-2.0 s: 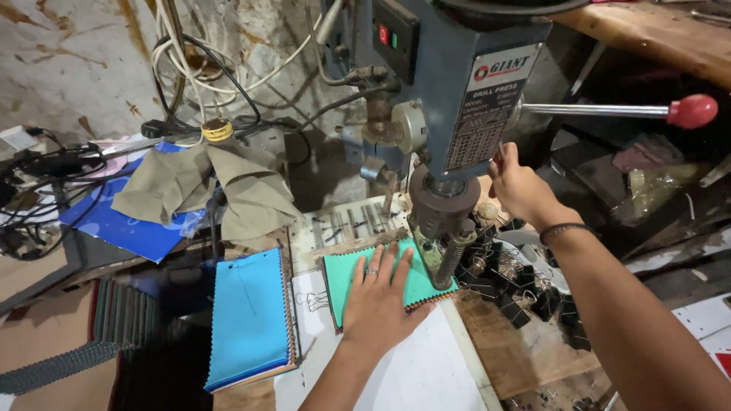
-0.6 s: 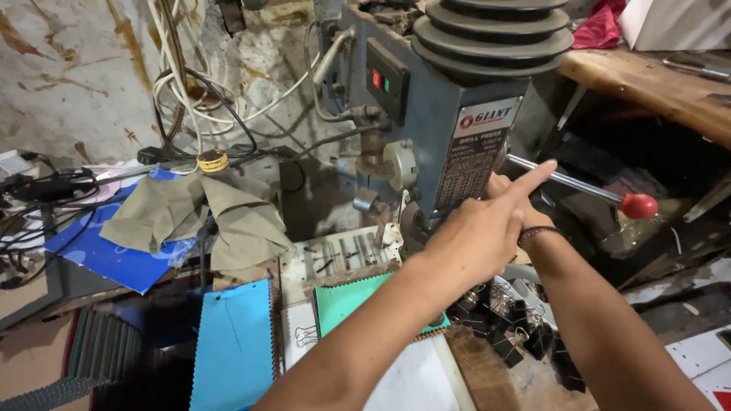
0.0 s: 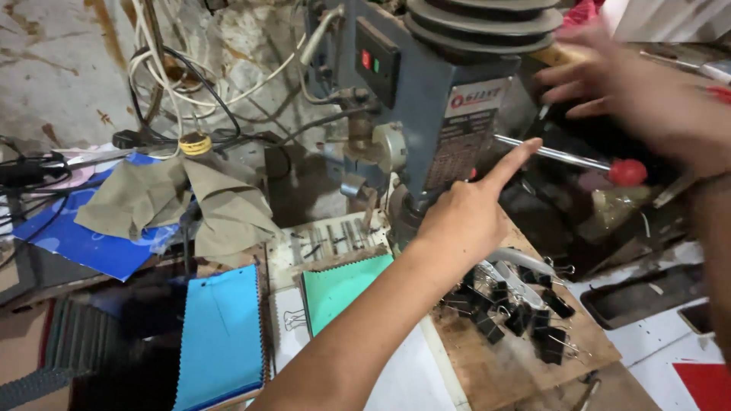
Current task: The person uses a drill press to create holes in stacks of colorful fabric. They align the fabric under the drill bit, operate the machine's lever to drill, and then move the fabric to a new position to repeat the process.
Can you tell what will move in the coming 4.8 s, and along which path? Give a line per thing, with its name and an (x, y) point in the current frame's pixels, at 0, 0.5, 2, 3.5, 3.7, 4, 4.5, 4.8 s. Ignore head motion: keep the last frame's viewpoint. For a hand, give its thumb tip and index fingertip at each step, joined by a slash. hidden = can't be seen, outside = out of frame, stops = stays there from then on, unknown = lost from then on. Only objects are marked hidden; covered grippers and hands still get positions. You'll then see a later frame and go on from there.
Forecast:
fabric swatch stack with green and blue faces: (356, 290) (356, 290) (355, 297) (358, 291) (364, 299) (369, 298) (369, 299) (372, 303)
drill press lever with red knobs: (531, 148) (497, 152) hidden hidden (498, 133) (504, 120) (508, 119) (510, 126)
left hand: (478, 211)/(534, 138) (389, 285)/(403, 269) (350, 304)/(352, 296) (347, 306)/(350, 298) stops
right hand: (586, 42)/(551, 40) (483, 155)/(494, 185) unknown

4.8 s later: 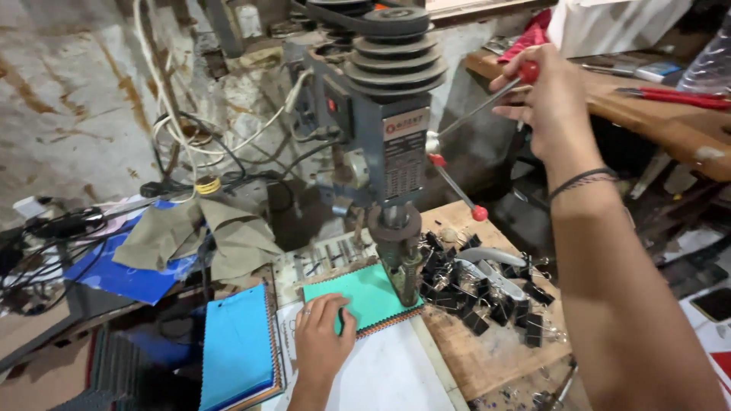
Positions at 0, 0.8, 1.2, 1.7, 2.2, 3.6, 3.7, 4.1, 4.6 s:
right hand: (529, 57)/(508, 72) (535, 63)/(513, 76) (539, 60)/(514, 78) (540, 69)/(521, 83) (547, 75)/(527, 90) (556, 102)/(538, 118) (558, 106)/(539, 121) (558, 107)/(540, 121) (528, 51)/(518, 64)

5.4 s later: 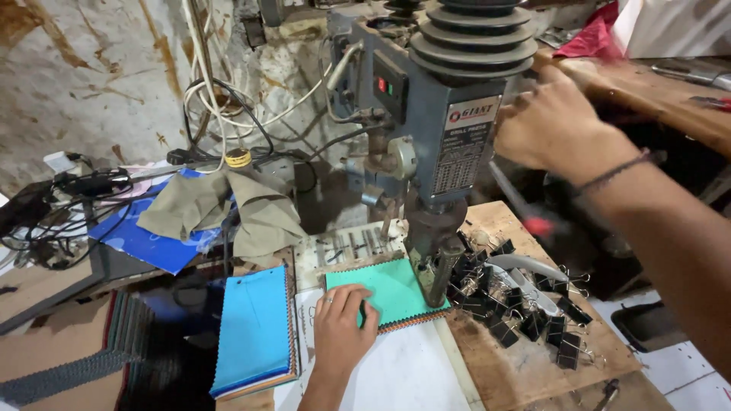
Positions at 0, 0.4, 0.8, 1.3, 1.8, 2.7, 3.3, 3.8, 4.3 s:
fabric swatch stack with green and blue faces: (385, 295) (384, 294) (385, 294) (383, 320) outside outside outside outside outside
drill press lever with red knobs: (505, 166) (512, 145) (499, 155) stops
screwdriver with dark handle: (605, 397) (605, 397) (605, 397) outside outside outside outside outside outside
left hand: (365, 301)/(370, 294) (364, 302)/(368, 295) (396, 334)/(391, 303) (384, 346)/(394, 331) outside/(422, 396) outside outside outside outside
right hand: (497, 132)/(513, 129) (500, 138)/(503, 112) (575, 302)/(568, 267) outside outside outside outside outside outside

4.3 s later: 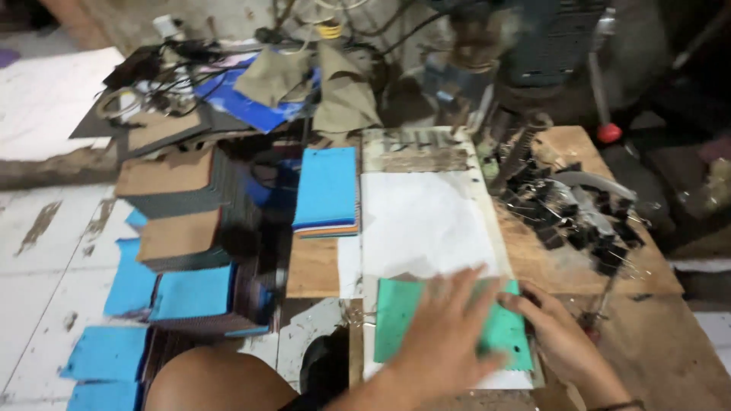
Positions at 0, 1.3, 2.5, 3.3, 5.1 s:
fabric swatch stack with green and blue faces: (450, 323) (318, 166) (324, 178) stops
left hand: (506, 356)/(496, 279) (298, 112)/(309, 135) (340, 151)/(321, 129) (313, 143)/(301, 125) (302, 207)/(290, 187)
right hand: (506, 299)/(502, 283) (321, 172)/(325, 181) (340, 198)/(344, 215) (339, 197)/(345, 208) unknown

